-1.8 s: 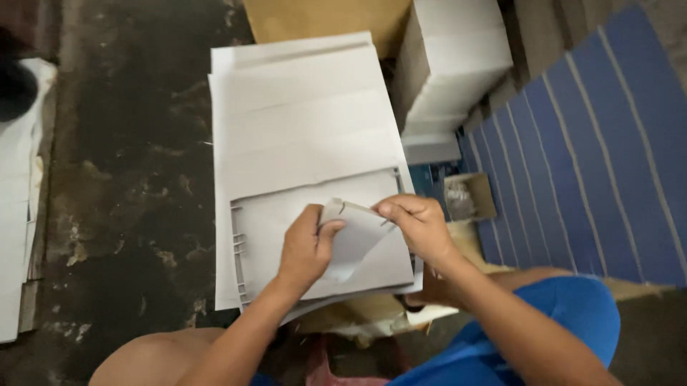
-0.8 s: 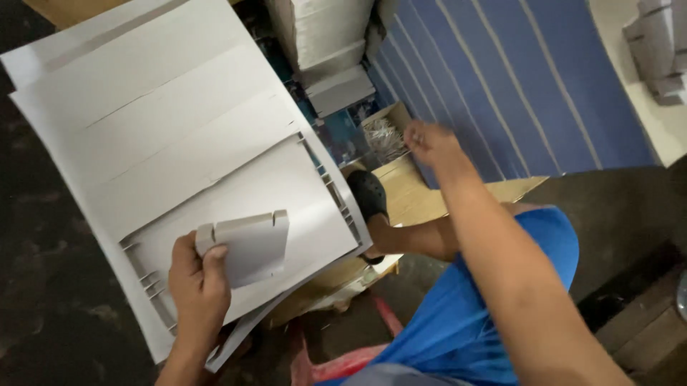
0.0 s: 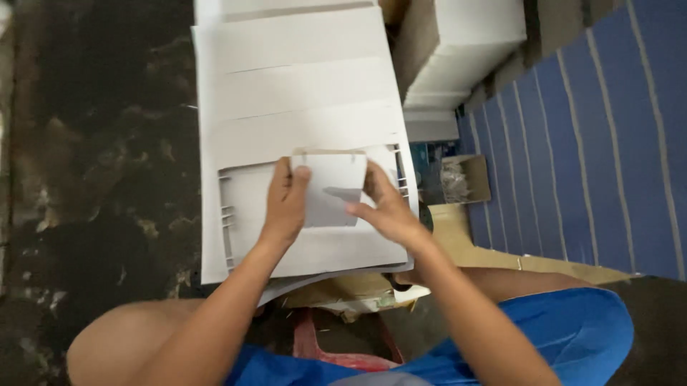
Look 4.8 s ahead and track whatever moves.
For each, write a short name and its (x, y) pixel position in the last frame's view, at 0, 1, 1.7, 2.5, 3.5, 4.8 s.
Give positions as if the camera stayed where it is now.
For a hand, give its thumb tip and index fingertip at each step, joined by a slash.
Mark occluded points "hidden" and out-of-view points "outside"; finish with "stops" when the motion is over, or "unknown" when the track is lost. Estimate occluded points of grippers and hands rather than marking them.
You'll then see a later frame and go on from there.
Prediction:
bundle of white slotted cards: (331, 190) (384, 178) (435, 124) (437, 131) (442, 118) (449, 122)
bundle of white slotted cards: (346, 125) (346, 125) (346, 125) (346, 125) (346, 125) (360, 137)
left hand: (303, 167)/(307, 158) (333, 198)/(323, 173) (310, 210)/(304, 199) (302, 225)/(296, 213) (304, 226)/(300, 215) (357, 138)/(367, 132)
right hand: (349, 200)/(359, 158) (394, 188)/(398, 170) (434, 142)/(433, 144) (432, 157)/(433, 158) (426, 144)/(430, 136) (409, 76)/(399, 102)

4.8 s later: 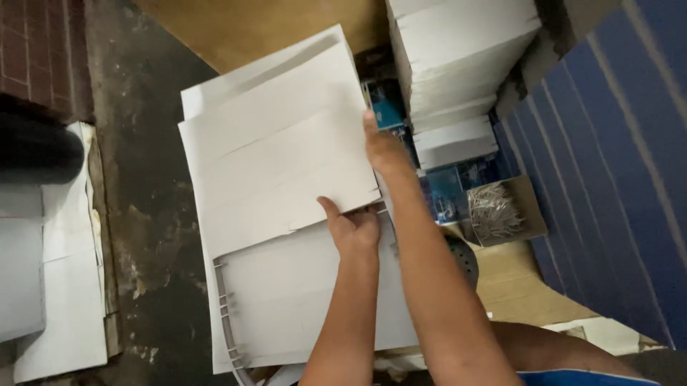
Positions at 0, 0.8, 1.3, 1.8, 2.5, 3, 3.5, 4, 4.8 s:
bundle of white slotted cards: (331, 193) (328, 189) (323, 192) (335, 186) (313, 205) (336, 189) (355, 193) (408, 198) (308, 319)
left hand: (318, 200)/(337, 185) (323, 192)/(338, 172) (319, 193)/(331, 180) (336, 209)/(353, 201) (269, 214)/(257, 195) (266, 214)/(253, 195) (273, 213)/(260, 193) (265, 217)/(240, 198) (288, 344)/(282, 327)
right hand: (367, 114)/(377, 138) (374, 119)/(372, 148) (377, 117)/(371, 148) (342, 136)/(369, 144) (277, 180)/(316, 171) (340, 155)/(362, 153) (352, 150)/(379, 153) (434, 154)/(462, 158) (312, 347)/(312, 306)

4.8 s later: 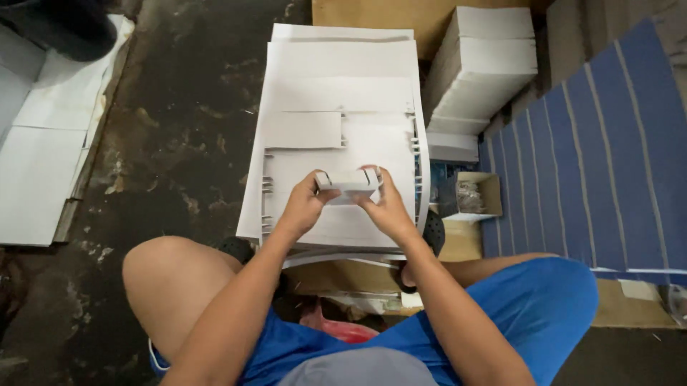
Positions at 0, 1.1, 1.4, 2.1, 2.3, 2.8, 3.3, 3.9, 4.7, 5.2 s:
bundle of white slotted cards: (348, 187) (354, 187) (352, 184) (343, 219) (350, 217) (357, 219) (363, 209) (353, 190) (501, 125) (473, 141)
thin paper offcut strips: hidden (393, 160) (394, 156) (439, 167) (451, 170) (481, 177) hidden hidden hidden hidden
left hand: (336, 190)/(333, 179) (348, 178)/(347, 164) (345, 175)/(344, 162) (354, 203)/(353, 195) (354, 209)/(353, 198) (357, 212)/(347, 204) (361, 203)/(353, 199) (349, 170)/(347, 168) (345, 183)/(336, 174) (339, 189)/(332, 181)
right hand: (354, 197)/(367, 168) (392, 165)/(385, 155) (400, 145)/(392, 150) (367, 168)/(362, 180) (364, 176)/(372, 188) (484, 163)/(476, 166) (541, 184)/(530, 184) (384, 194)/(380, 190) (497, 145)/(495, 143) (473, 151)/(472, 151)

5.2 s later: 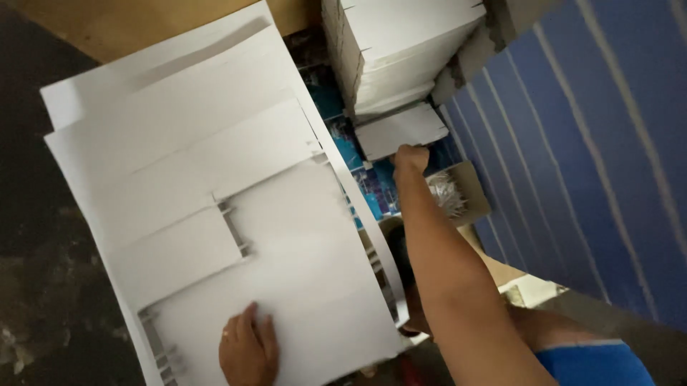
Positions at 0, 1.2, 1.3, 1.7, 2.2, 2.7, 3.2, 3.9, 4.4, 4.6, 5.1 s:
bundle of white slotted cards: (401, 131) (403, 130) (403, 126) (395, 152) stops
bundle of white slotted cards: (177, 256) (177, 256) (177, 256) (177, 256) (194, 271) (222, 259) (221, 246) (209, 267) (299, 258) (283, 269) (272, 290)
left hand: (266, 315)/(252, 304) (270, 330)/(256, 321) (273, 331)/(259, 321) (269, 340)/(253, 326) (148, 323)/(140, 320) (152, 289)/(154, 292) (127, 278)/(162, 270) (111, 300)/(147, 292) (110, 304)/(115, 311) (167, 303)/(152, 292) (236, 328)/(226, 314)
right hand: (407, 144)/(406, 143) (409, 148)/(411, 151) (412, 145)/(415, 149) (398, 132)/(402, 134) (233, 246)/(256, 240) (223, 241)/(253, 227) (233, 225)/(256, 221) (209, 245)/(246, 240) (331, 232)/(337, 234) (320, 246)/(327, 254) (304, 292)/(299, 277)

